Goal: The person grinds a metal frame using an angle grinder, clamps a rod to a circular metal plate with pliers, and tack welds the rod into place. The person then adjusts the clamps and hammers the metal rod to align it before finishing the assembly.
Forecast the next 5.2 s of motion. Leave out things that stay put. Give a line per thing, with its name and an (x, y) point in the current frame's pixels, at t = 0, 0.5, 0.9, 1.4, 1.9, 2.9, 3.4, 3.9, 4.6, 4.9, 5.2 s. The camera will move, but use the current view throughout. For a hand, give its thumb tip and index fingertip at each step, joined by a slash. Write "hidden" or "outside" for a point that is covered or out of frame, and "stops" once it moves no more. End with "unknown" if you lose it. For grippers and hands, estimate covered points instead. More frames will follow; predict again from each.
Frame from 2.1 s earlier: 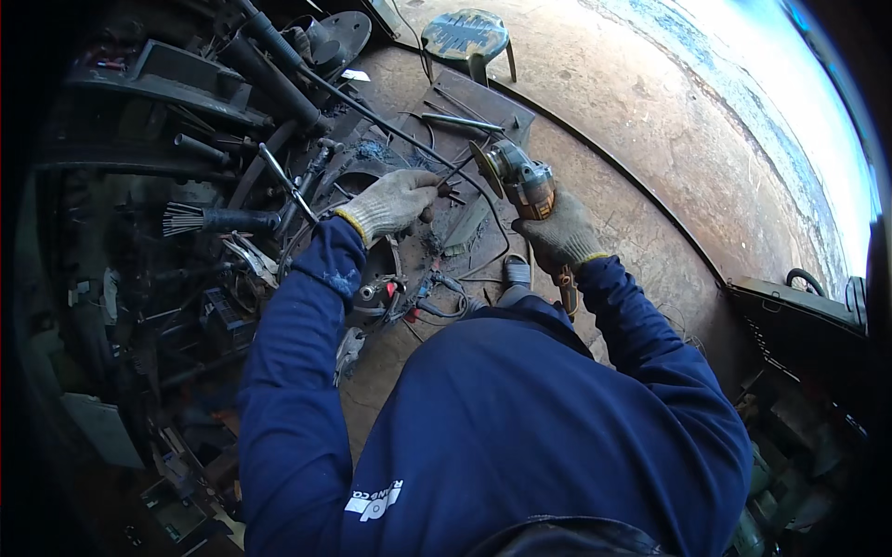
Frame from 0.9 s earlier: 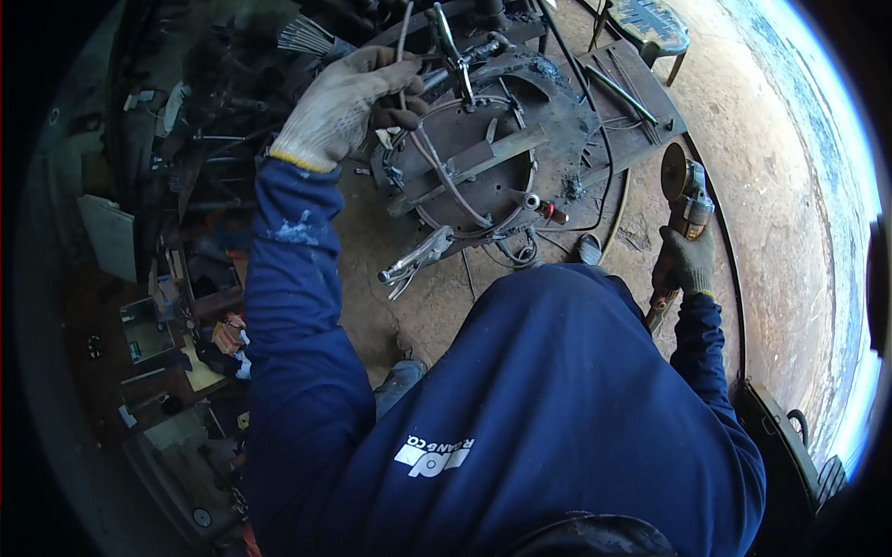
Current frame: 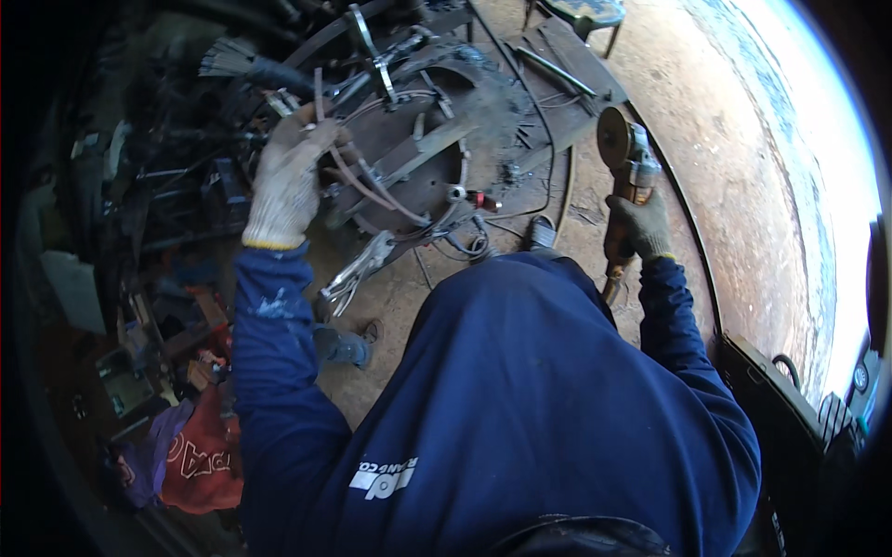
orange angle grinder: (631, 181) (679, 155) (676, 167) (635, 190) (585, 219) (534, 224) (530, 190) (524, 149) (528, 188) stops
curved thin metal rod: (332, 146) hidden hidden hidden hidden hidden hidden (448, 305) (539, 251) (543, 253) (522, 268)
left hand: (327, 120)/(331, 112) (580, 196)/(600, 179) (615, 228)/(608, 210) (591, 259)/(578, 254) (536, 284)/(525, 263) (474, 337)/(465, 336) (471, 339)/(464, 336) (467, 321)/(464, 312) (526, 237)/(527, 233) (532, 247)/(533, 236) (492, 280)/(494, 269)
right hand: (611, 198)/(624, 188) (678, 150)/(669, 134) (683, 168)/(667, 143) (653, 190)/(632, 163) (599, 203)/(582, 194) (483, 175)/(489, 152) (494, 153)/(503, 133) (513, 159)/(532, 131) (570, 268)/(563, 249) (574, 276)/(572, 266) (547, 295)/(544, 284)

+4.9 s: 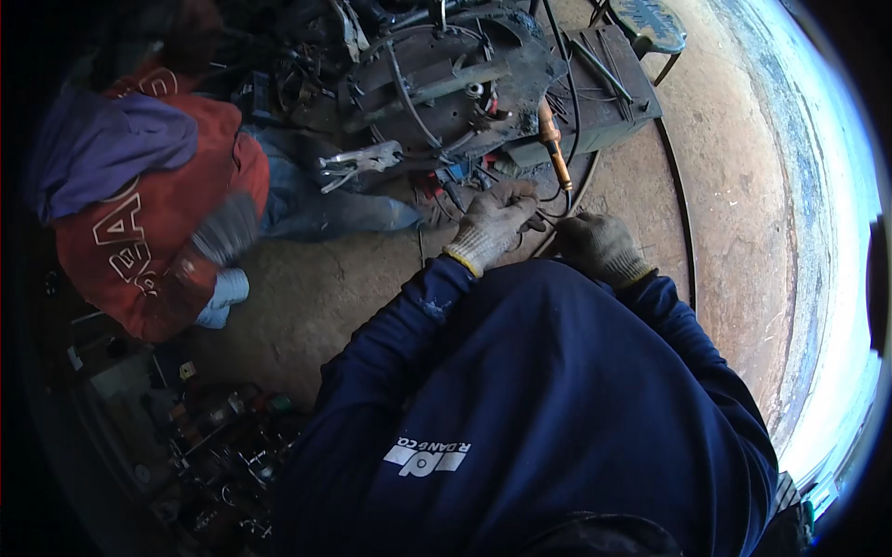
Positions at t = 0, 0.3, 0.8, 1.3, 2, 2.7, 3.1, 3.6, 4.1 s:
curved thin metal rod: (541, 213) (516, 216) (464, 165) (402, 112) (417, 91) (421, 100) stops
left hand: (531, 202)/(535, 194) (484, 219)/(488, 209) (417, 259)/(442, 254) (377, 103)/(406, 98) (417, 109)/(437, 113) (417, 118)/(434, 118) (419, 118)/(436, 116) (408, 80)/(437, 75) (413, 116)/(430, 118)
right hand: (565, 245)/(566, 236) (535, 250)/(534, 238) (481, 293)/(477, 265) (552, 269)/(566, 258) (465, 190)/(484, 185) (442, 159)/(455, 151) (441, 157)/(452, 152) (440, 154)/(453, 152) (445, 163)/(476, 153)

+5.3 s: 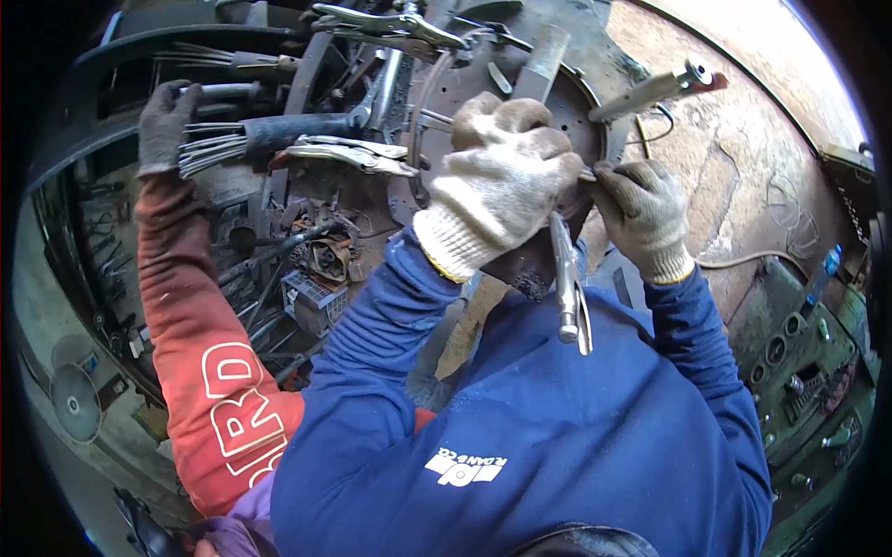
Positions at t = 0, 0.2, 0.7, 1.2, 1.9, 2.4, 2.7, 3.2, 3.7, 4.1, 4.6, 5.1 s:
curved thin metal rod: (505, 143) (505, 147) (508, 151) (509, 150) (502, 151) (517, 157) (515, 156) (517, 156) (507, 153) stops
right hand: (600, 188)/(602, 172) (598, 189)/(598, 175) (617, 206)/(643, 166) (589, 196)/(601, 168) (585, 192)/(593, 165) (645, 216)/(658, 197) (628, 208)/(638, 187) (616, 205)/(630, 179) (591, 187)/(596, 174) (590, 189)/(594, 172) (653, 228)/(676, 207) (652, 241)/(660, 229)

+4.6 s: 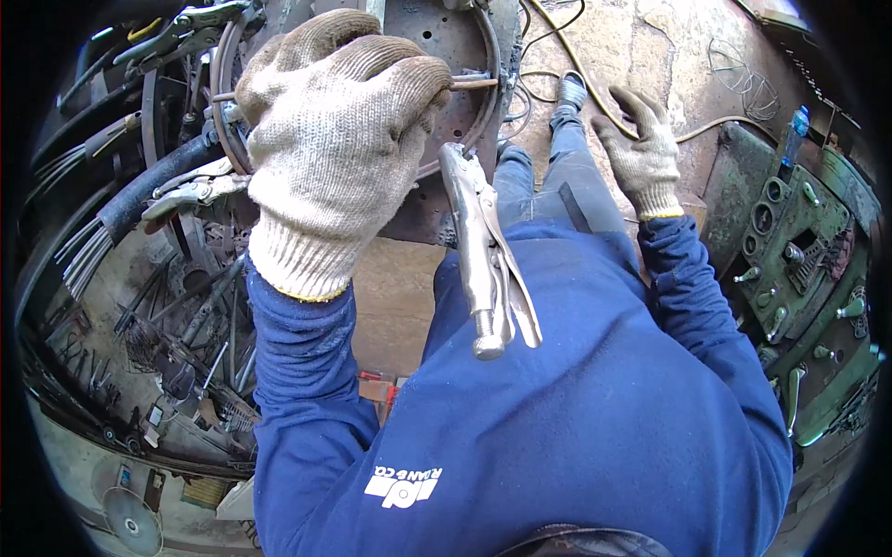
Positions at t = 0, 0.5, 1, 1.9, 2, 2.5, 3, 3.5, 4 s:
curved thin metal rod: (357, 89) (352, 89) (351, 81) (385, 77) (389, 70) (372, 77) (351, 86) (358, 75) (355, 82)
black welding electrode holder: hidden hidden hidden hidden hidden hidden (694, 80) (738, 204) (645, 239)
left hand: (429, 100)/(438, 68) (428, 103)/(437, 72) (437, 95)/(445, 66) (464, 92)/(470, 96) (459, 83)/(466, 87) (351, 38)/(349, 57) (431, 98)/(438, 75) (437, 78)/(435, 64) (425, 88)/(436, 63)
right hand: (595, 119)/(616, 89) (599, 134)/(604, 119) (494, 92)/(492, 62) unknown

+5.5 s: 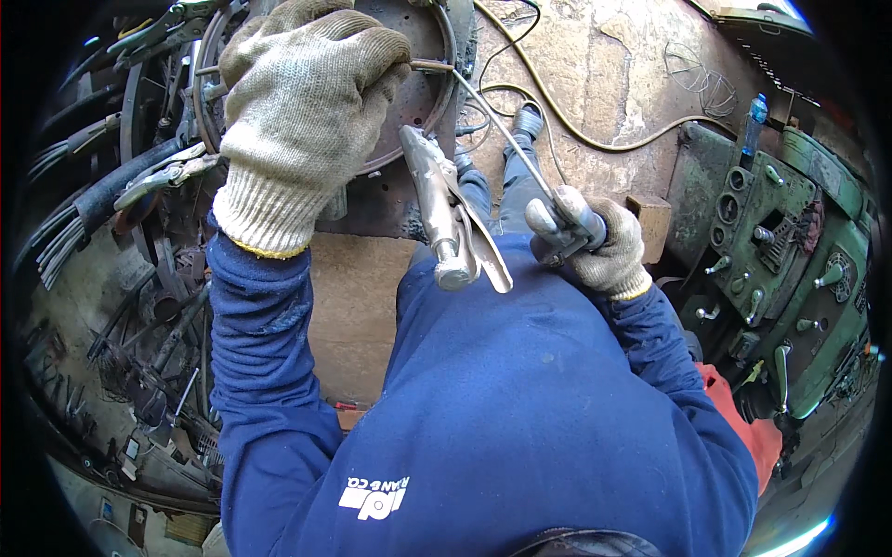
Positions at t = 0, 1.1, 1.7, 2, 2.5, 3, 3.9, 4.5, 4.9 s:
black welding electrode holder: (569, 230) (578, 248) (560, 232) (563, 233) (567, 235) (558, 232) (558, 224) (585, 233) (588, 224)
right hand: (544, 254)/(552, 203) (555, 255)/(563, 225) (556, 240)/(567, 210) (556, 242)/(568, 219) (558, 234)/(563, 229) (561, 236)/(568, 220) (548, 247)/(560, 210) (559, 243)/(575, 218) (573, 237)/(582, 196)

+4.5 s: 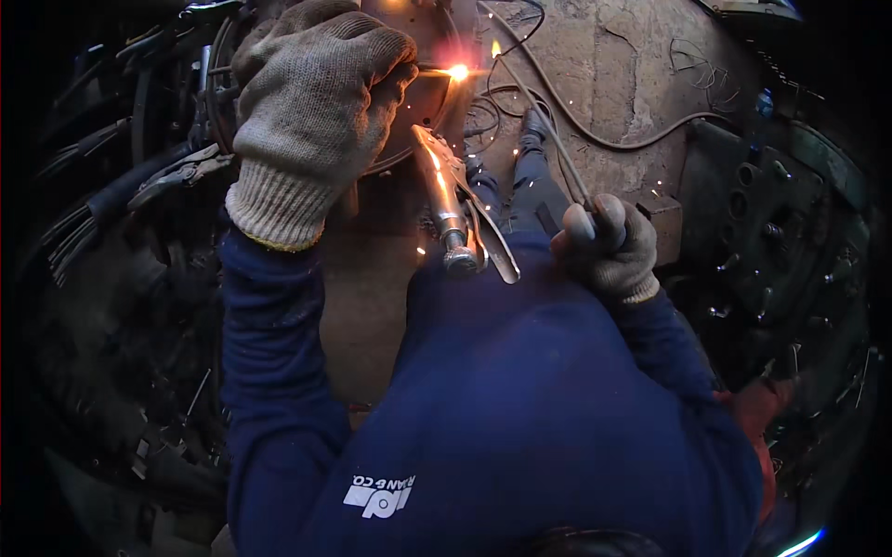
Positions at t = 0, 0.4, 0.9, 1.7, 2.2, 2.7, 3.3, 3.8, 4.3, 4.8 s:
curved thin metal rod: (334, 67) (336, 67) (336, 64) (333, 62) (342, 59) (346, 83) (350, 67) (293, 60) stops
black welding electrode holder: (592, 230) (597, 222) (607, 209) (635, 183) (749, 101) hidden hidden hidden hidden hidden
left hand: (403, 72)/(404, 50) (399, 72)/(397, 52) (391, 70)/(395, 60) (393, 83)/(402, 55) (374, 70)/(380, 48) (347, 107)/(363, 60) (376, 81)/(373, 43) (312, 77)/(280, 33) (273, 77)/(246, 102) (313, 96)/(310, 135)
right hand: (567, 240)/(582, 215) (581, 234)/(589, 193) (598, 226)/(604, 184) (617, 211)/(627, 192) (711, 130)/(721, 113) unknown

